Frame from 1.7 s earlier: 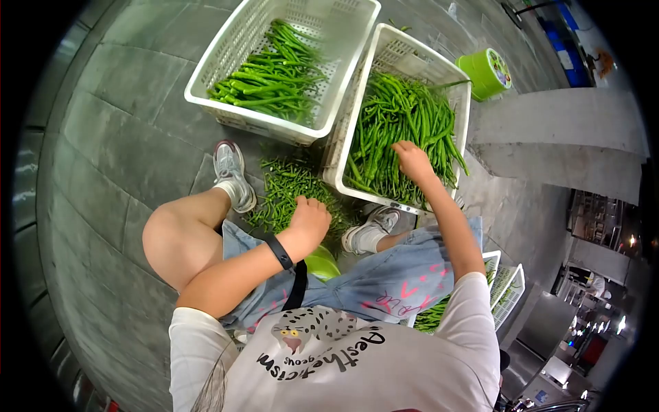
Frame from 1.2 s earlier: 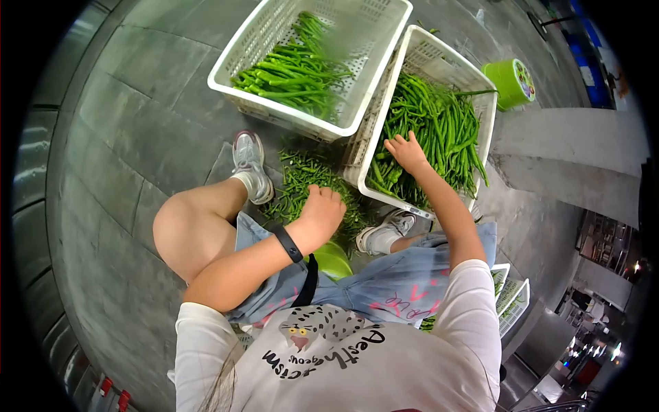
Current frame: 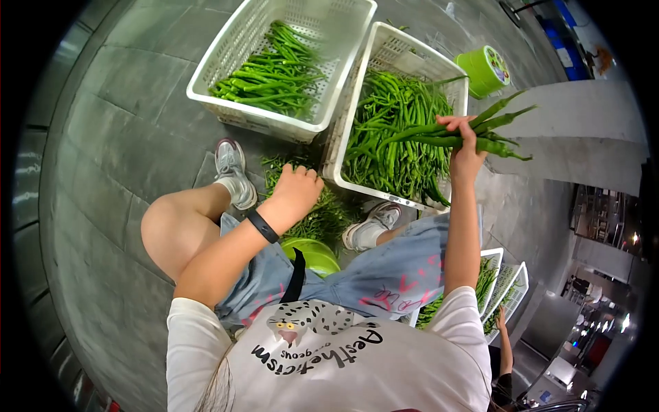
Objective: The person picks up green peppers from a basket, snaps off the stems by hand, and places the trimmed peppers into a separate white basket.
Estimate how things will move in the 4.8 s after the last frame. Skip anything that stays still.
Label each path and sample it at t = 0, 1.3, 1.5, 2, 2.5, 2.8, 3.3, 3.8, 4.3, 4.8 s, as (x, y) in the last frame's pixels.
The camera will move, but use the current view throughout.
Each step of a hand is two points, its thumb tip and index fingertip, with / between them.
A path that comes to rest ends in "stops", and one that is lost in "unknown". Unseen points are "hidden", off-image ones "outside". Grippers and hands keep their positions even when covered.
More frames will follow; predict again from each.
large bunch of green peppers: (465, 135) (400, 189) (402, 191) (395, 191) (367, 198) (364, 204) (370, 208) (364, 205) (361, 202) (354, 208)
left hand: (309, 198)/(312, 184) (365, 148)/(363, 146) (357, 160)/(354, 160) (346, 174)/(345, 182) (331, 188)/(329, 174) (323, 194)/(321, 186) (330, 190)/(323, 186) (345, 197)/(346, 185) (323, 161)/(319, 155) (337, 192)/(337, 173)
right hand: (464, 122)/(457, 127) (388, 178)/(382, 174) (388, 184)/(384, 180) (385, 187)/(378, 183) (347, 197)/(351, 199) (342, 215)/(347, 212) (352, 220)/(355, 214) (340, 205)/(341, 203) (344, 201)/(341, 198) (335, 214)/(333, 206)

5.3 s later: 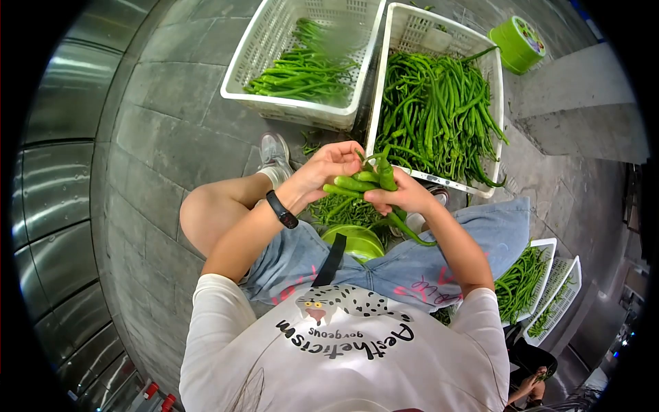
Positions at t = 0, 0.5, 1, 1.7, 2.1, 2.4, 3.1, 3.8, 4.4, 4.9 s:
large bunch of green peppers: (377, 188) (379, 185) (372, 204) (373, 183) (369, 192) (368, 207) (417, 149) (414, 149) (424, 156) (415, 159)
left hand: (357, 163)/(362, 158) (354, 166)/(359, 156) (362, 176)/(365, 181) (334, 168)/(339, 155) (354, 203)/(347, 190) (352, 213)/(344, 203) (357, 164)/(361, 144) (360, 161)/(362, 155) (349, 151)/(353, 149) (357, 163)/(358, 163)
right hand: (365, 195)/(365, 196) (371, 192)/(370, 193) (362, 221)/(373, 221) (365, 193)/(376, 183) (379, 202)/(382, 187) (380, 215)/(376, 201) (421, 129)/(413, 129) (423, 128)/(419, 130) (441, 129)/(441, 136) (429, 131)/(429, 140)

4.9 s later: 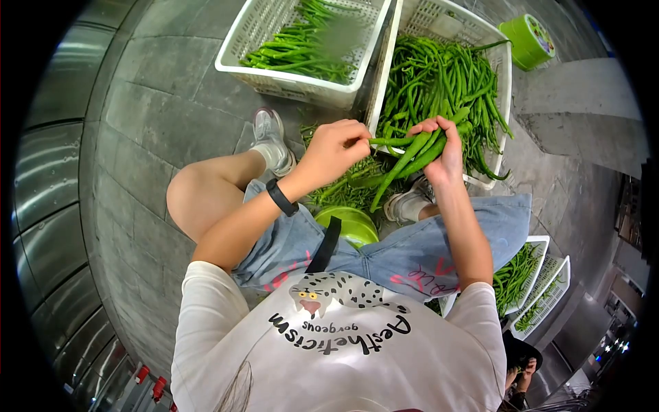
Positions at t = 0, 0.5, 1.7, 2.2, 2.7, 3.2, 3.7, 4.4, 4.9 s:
large bunch of green peppers: (425, 144) (439, 143) (460, 137) (458, 136) (453, 131) (473, 0) (268, 48) (265, 50) hidden
left hand: (363, 144)/(364, 145) (352, 137)/(366, 130) (371, 166)/(389, 159) (383, 176)/(397, 163) (385, 162)/(392, 157) (365, 193)/(363, 180) (334, 162)/(338, 144) (336, 171)/(338, 153) (335, 173)/(339, 152)
right hand: (440, 116)/(439, 126) (460, 124)/(457, 127) (489, 117)/(482, 124) (489, 115)/(482, 119) (475, 112)/(471, 112) outside (269, 71)/(275, 39) (275, 51)/(282, 41) (246, 57)/(253, 47)

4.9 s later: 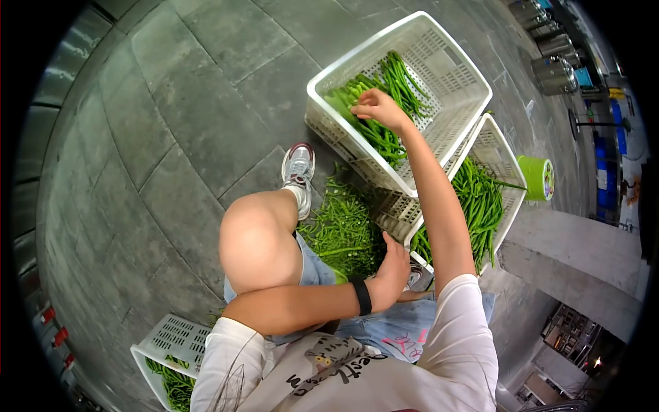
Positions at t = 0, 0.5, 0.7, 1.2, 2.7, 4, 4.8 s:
single green pepper: (360, 109) (479, 182) (485, 260) (449, 273) hidden hidden hidden
small bunch of green peppers: hidden hidden hidden hidden hidden (420, 233) (443, 278)
left hand: (391, 274)/(397, 256) (427, 279)/(433, 271) (438, 293)/(447, 288) (441, 256)/(445, 240) (386, 257)/(399, 243) (387, 268)/(399, 252) (426, 277)/(434, 272)
right hand: (353, 109)/(359, 100) (485, 182)/(491, 169) (508, 256)/(514, 241) (446, 273)/(449, 269) (445, 174)/(444, 168) (421, 241)/(421, 234) (435, 287)/(430, 282)

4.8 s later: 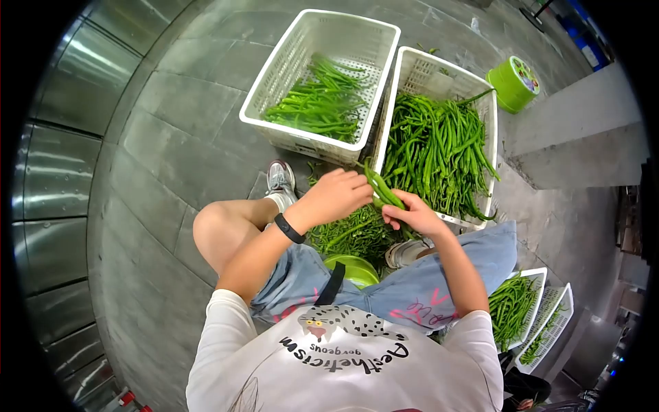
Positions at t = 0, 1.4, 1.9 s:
small bunch of green peppers: (387, 196) (421, 198) (450, 188)
left hand: (365, 202)/(368, 193) (390, 221)/(392, 216) (369, 206)/(368, 200)
right hand: (383, 208)/(380, 207) (440, 176)/(429, 176) (492, 168)/(480, 166)

